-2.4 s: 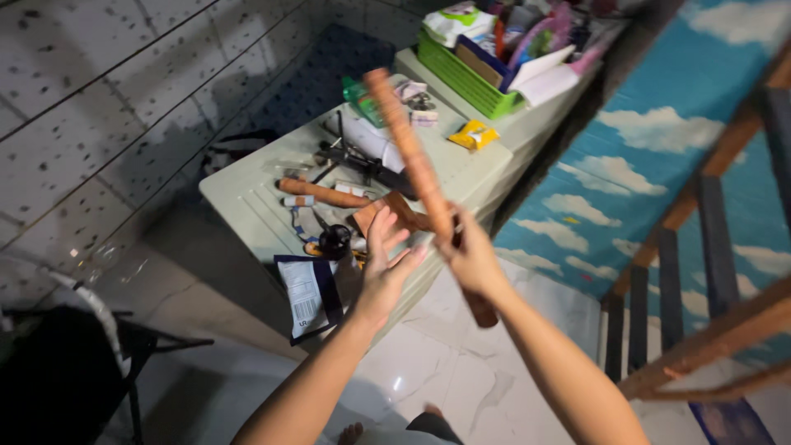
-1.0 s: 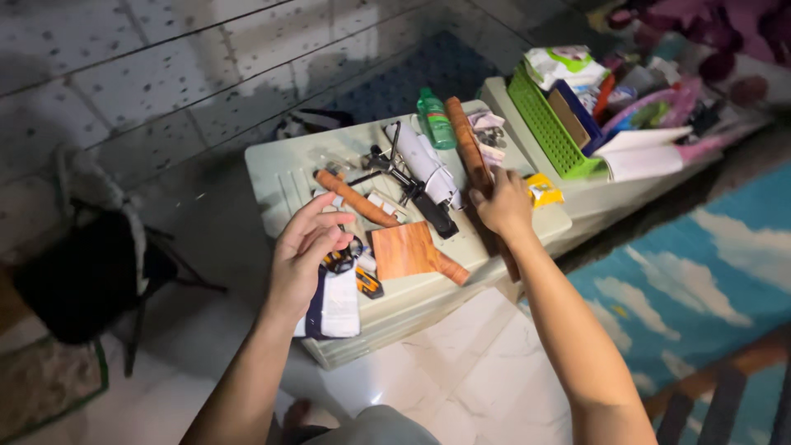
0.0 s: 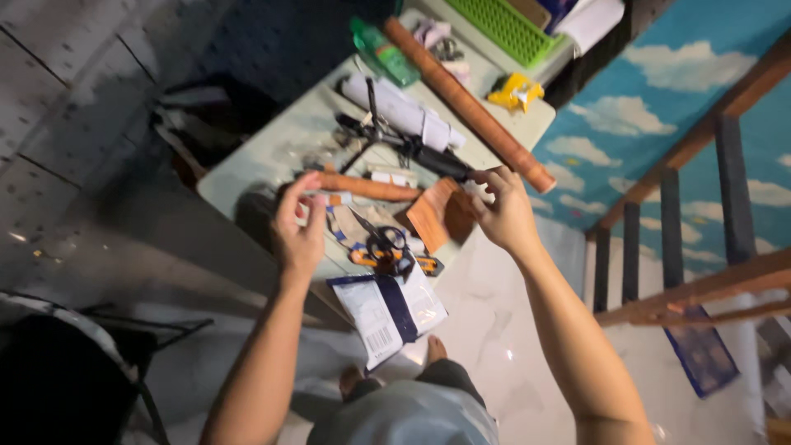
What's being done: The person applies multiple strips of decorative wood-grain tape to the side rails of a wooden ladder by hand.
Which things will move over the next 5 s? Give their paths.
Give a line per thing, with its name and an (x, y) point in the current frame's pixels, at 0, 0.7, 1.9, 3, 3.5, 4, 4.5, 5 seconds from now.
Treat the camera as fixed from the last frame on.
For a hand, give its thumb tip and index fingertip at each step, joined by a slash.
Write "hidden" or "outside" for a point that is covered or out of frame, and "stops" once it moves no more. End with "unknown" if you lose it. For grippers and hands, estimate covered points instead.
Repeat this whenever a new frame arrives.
thin wood-grain tape roll: (368, 188) (399, 193) (386, 178) (366, 177) (514, 268) outside outside outside
square wood-grain sheet: (439, 214) (462, 145) (426, 173) stops
small white paper roll: (336, 198) (336, 198) (296, 185) hidden (339, 186) stops
left hand: (322, 198)/(313, 175) (336, 208)/(341, 181) (290, 190)/(281, 174) (344, 174)/(342, 144) (521, 267)/(511, 220) outside/(741, 444) outside/(756, 438) (731, 411)/(707, 416)
right hand: (470, 197)/(471, 178) (499, 156)/(497, 162) (454, 213)/(455, 195) (503, 244)/(501, 215) (594, 353)/(617, 334) outside outside outside

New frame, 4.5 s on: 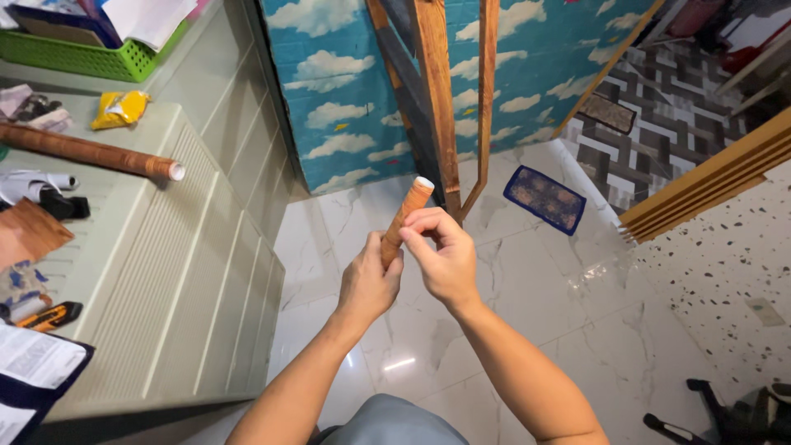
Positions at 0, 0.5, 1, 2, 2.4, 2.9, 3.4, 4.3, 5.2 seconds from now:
thin wood-grain tape roll: (394, 237) (347, 253) (332, 241) (335, 226) (271, 277) (147, 260) (72, 136) (86, 154) (86, 154)
white and navy packet: (35, 377) (35, 377) (35, 377) (35, 377) (35, 377) (35, 377) (35, 343) outside outside
small white paper roll: (27, 308) (27, 308) (27, 308) (27, 308) (27, 308) (27, 308) (27, 308) (27, 308) (88, 253)
left hand: (399, 253)/(387, 236) (353, 231)/(363, 245) (326, 215)/(347, 229) (319, 203)/(339, 193) (143, 242)/(175, 228) outside (48, 398)/outside outside (41, 265)/(47, 245)
right hand: (406, 233)/(411, 233) (386, 190)/(382, 195) (378, 177)/(379, 183) (345, 236)/(334, 197) (288, 294)/(270, 268) (168, 291)/(157, 271) (108, 165)/(86, 136) (55, 223)/(40, 210) (78, 269)/(78, 251)

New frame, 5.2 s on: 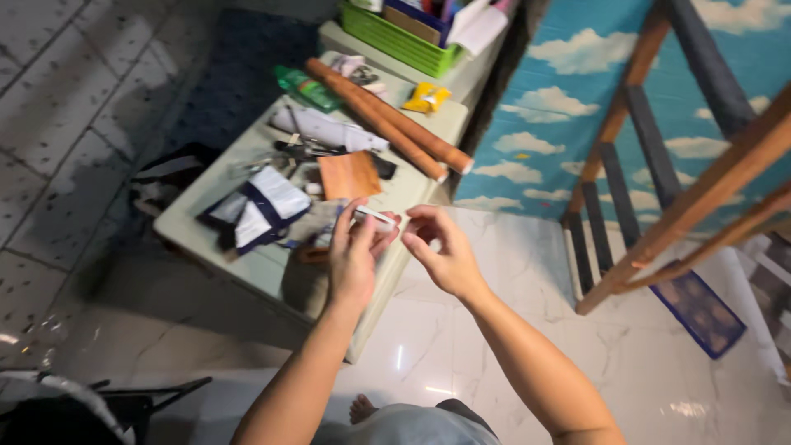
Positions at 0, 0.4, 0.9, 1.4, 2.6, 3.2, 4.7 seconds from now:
small white paper roll: (374, 218) (481, 244) (599, 306) (600, 309) (341, 200) (341, 200) hidden
left hand: (366, 220)/(366, 203) (479, 238)/(486, 227) (632, 300)/(634, 288) (642, 296)/(647, 289) (449, 227)/(441, 195) (762, 138)/(745, 106) outside
right hand: (404, 240)/(405, 224) (515, 281)/(513, 258) (646, 368)/(657, 329) (655, 361)/(648, 341) (530, 188)/(527, 185) outside outside

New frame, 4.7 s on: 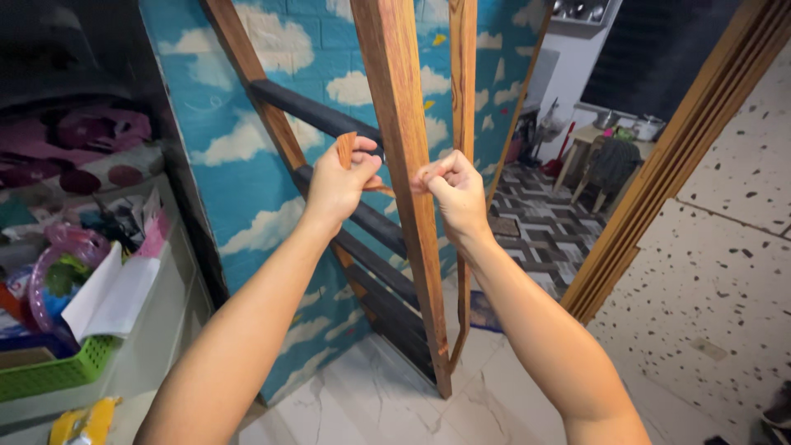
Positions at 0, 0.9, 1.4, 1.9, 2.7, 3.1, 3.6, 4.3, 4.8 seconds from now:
bunch of wood-grain tape strips: (347, 151) (319, 88) (376, 167) (382, 254) (388, 341) (394, 343) (409, 358) (396, 352) (408, 352)
left hand: (377, 158)/(372, 147) (347, 90)/(343, 86) (394, 163)/(385, 140) (414, 247)/(419, 241) (400, 342)/(406, 334) (406, 334)/(402, 329) (416, 346)/(413, 343) (409, 346)/(406, 344) (415, 329)/(412, 325)
right hand: (427, 172)/(434, 174) outside (435, 163)/(433, 168) (425, 241)/(423, 241) (454, 336)/(453, 336) (449, 344)/(445, 338) (448, 332)/(446, 335) (448, 325)/(446, 325) (447, 337)/(450, 339)

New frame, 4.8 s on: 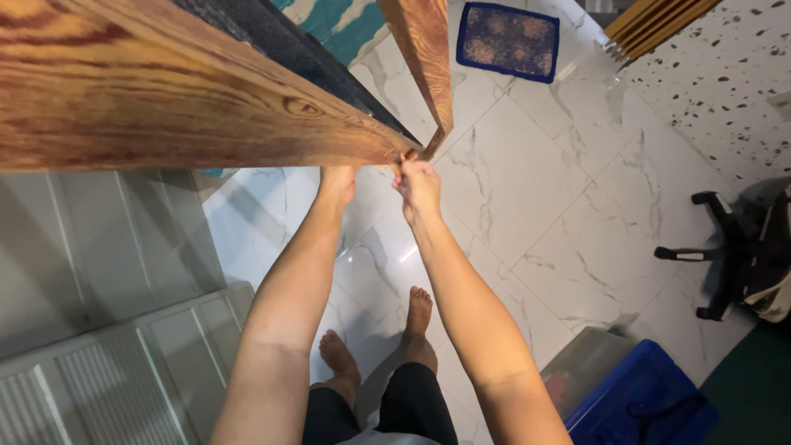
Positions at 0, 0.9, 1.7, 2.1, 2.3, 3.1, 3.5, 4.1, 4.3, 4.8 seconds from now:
bunch of wood-grain tape strips: (342, 185) (370, 201) (340, 224) (338, 223) (340, 225) (343, 194) (385, 144) (372, 207) (374, 221) (385, 223)
small wood-grain tape patch: hidden hidden hidden hidden hidden (415, 151) (415, 151) (415, 151) (415, 142) (436, 168)
left hand: (358, 141)/(356, 132) (383, 202)/(381, 201) (356, 221)/(359, 217) (354, 221)/(355, 217) (356, 221)/(359, 219) (360, 194)/(359, 195) (386, 130)/(380, 115) (377, 209)/(379, 196) (383, 225)/(385, 214) (393, 226)/(394, 213)
right hand: (405, 163)/(409, 166) (398, 206)/(391, 202) (399, 151)/(395, 149) (412, 167)/(418, 167) (410, 164)/(404, 166) (420, 179)/(418, 179) (469, 221)/(473, 217) (429, 164)/(422, 168) (422, 147)/(421, 147) (439, 175)/(438, 170)

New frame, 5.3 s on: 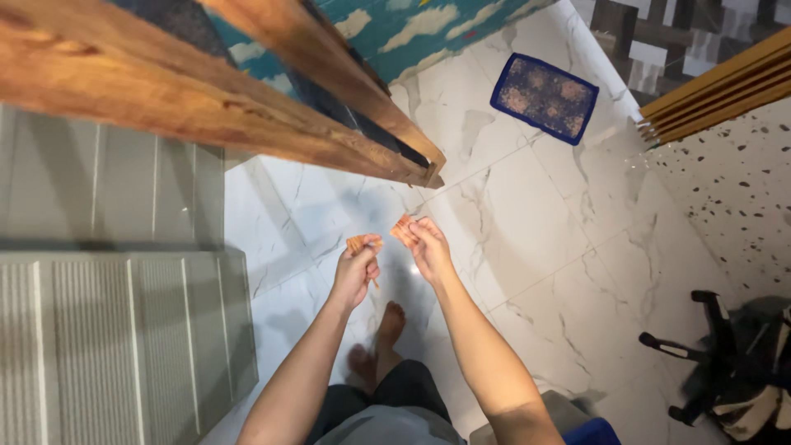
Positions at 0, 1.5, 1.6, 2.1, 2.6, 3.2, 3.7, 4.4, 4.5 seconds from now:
bunch of wood-grain tape strips: (360, 245) (369, 246) (365, 254) (349, 269) (426, 228) (499, 81) outside outside outside
small wood-grain tape patch: (404, 230) (418, 219) (414, 226) (390, 251) (488, 211) (586, 30) outside outside outside
left hand: (376, 248)/(377, 239) (374, 237)/(378, 236) (372, 245)/(376, 242) (355, 262)/(361, 258) (432, 222)/(435, 218) (505, 77)/(509, 74) outside outside outside
right hand: (414, 225)/(418, 229) (400, 159)/(400, 163) (397, 157)/(396, 161) (411, 168)/(412, 171) (495, 193)/(498, 189) (566, 64)/(562, 58) outside outside outside

